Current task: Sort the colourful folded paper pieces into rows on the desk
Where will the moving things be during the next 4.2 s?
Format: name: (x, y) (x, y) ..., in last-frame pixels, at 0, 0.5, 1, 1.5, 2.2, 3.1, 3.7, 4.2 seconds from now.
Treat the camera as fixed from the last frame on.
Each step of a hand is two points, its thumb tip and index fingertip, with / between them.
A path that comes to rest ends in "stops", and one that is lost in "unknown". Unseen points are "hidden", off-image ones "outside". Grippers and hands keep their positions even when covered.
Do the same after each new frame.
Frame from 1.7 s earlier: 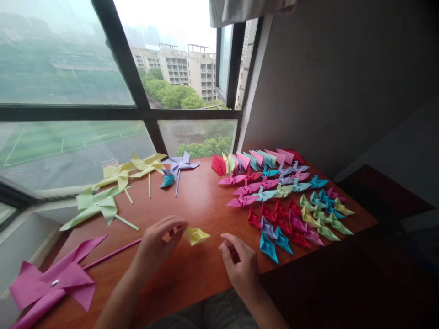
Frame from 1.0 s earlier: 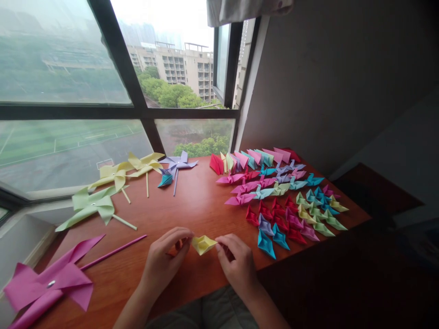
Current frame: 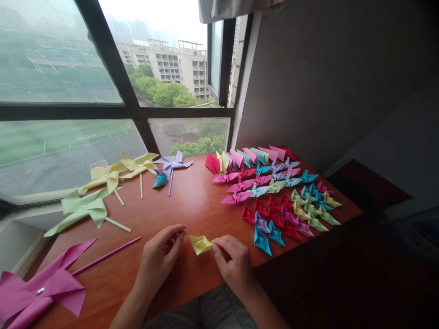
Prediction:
yellow paper boat: (200, 244) (208, 252) (291, 235) (358, 219) (338, 215) stops
left hand: (184, 236)/(185, 229) (186, 238)/(188, 231) (187, 238)/(189, 232) (188, 237)/(189, 231) (187, 237)/(189, 232) (184, 234)/(189, 231) (155, 189)/(154, 179) (152, 187)/(155, 183)
right hand: (217, 246)/(210, 247) (227, 256)/(220, 256) (313, 251)/(309, 245) (378, 232)/(377, 228) (354, 220)/(351, 221) (299, 227)/(294, 220) (205, 247)/(197, 248) (204, 249)/(197, 251)

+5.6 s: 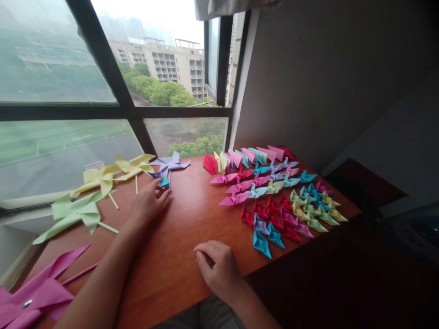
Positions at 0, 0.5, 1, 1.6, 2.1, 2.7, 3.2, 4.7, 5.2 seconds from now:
blue paper boat: (164, 183) (164, 185) (167, 188) (201, 234) (198, 241) (195, 242) (197, 244) (339, 200) (337, 201)
left hand: (169, 190)/(163, 180) (162, 189)/(162, 185) (168, 191)/(168, 190) (205, 234)/(202, 240) (194, 247)/(202, 235) (189, 238)/(190, 242) (184, 236)/(189, 231) (193, 241)/(194, 239) (192, 239)/(194, 239)
right hand: (201, 254)/(193, 256) (200, 254)/(193, 256) (202, 255)/(194, 257) (203, 248)/(208, 228) (206, 247)/(198, 244) (211, 247)/(208, 239) (212, 246)/(207, 249) (345, 205)/(346, 203) (353, 203)/(357, 200)

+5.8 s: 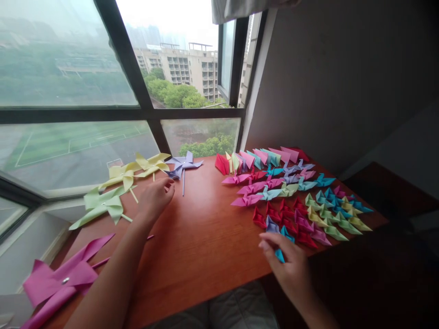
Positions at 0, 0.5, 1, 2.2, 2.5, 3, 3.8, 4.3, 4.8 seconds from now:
purple paper boat: (173, 174) (173, 174) (171, 175) (214, 234) (212, 247) (208, 249) (213, 246) (389, 216) (383, 221)
left hand: (173, 187)/(174, 185) (166, 176)/(166, 169) (165, 177)/(167, 174) (199, 233)/(205, 233) (196, 251)/(203, 251) (193, 252)/(201, 249) (189, 266)/(196, 253) (190, 258)/(196, 249) (189, 252)/(192, 243)
right hand: (266, 243)/(261, 239) (220, 253)/(213, 252) (222, 254)/(213, 253) (228, 243)/(227, 233) (227, 245)/(222, 245) (224, 247)/(220, 245) (230, 250)/(226, 253) (406, 232)/(414, 228) (398, 234)/(398, 230)

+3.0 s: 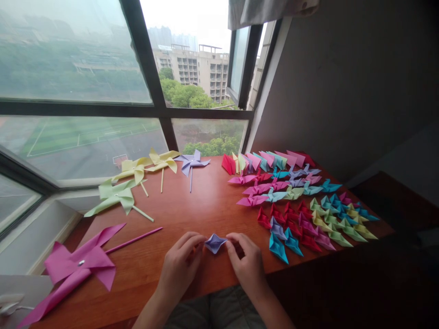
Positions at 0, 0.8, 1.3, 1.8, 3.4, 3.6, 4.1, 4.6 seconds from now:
purple paper boat: (215, 243) (220, 241) (396, 223) (390, 230) hidden (377, 231) stops
left hand: (200, 245)/(208, 243) (195, 258)/(203, 247) (197, 251)/(202, 243) (196, 245)/(199, 237) (196, 245)/(199, 239) (196, 245)/(199, 240) (204, 255)/(208, 251) (194, 207)/(194, 208)
right hand: (230, 242)/(225, 241) (236, 246)/(231, 249) (414, 240)/(422, 237) (405, 244)/(405, 240) unknown

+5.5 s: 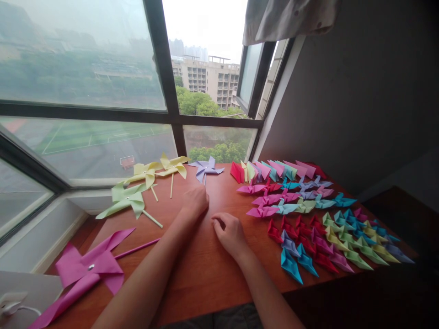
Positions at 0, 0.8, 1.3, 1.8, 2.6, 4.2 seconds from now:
lavender paper pinwheel: (206, 168) (211, 168) (214, 169) (209, 170) (210, 169) (222, 164)

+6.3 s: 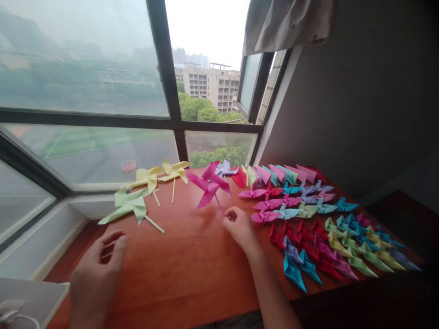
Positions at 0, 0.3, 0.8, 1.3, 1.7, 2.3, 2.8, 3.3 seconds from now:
magenta paper pinwheel: (209, 183) (220, 178) (226, 181) stops
light green paper pinwheel: (130, 205) (130, 205) (130, 205) (130, 205) (128, 204) (109, 202) (192, 187) (211, 193)
right hand: (226, 222)/(223, 219) (228, 212)/(226, 210) (227, 213)/(224, 206) (214, 222)/(208, 218) (213, 223)/(207, 220) (213, 223)/(206, 221) (203, 257)/(197, 261) (223, 258)/(218, 267)

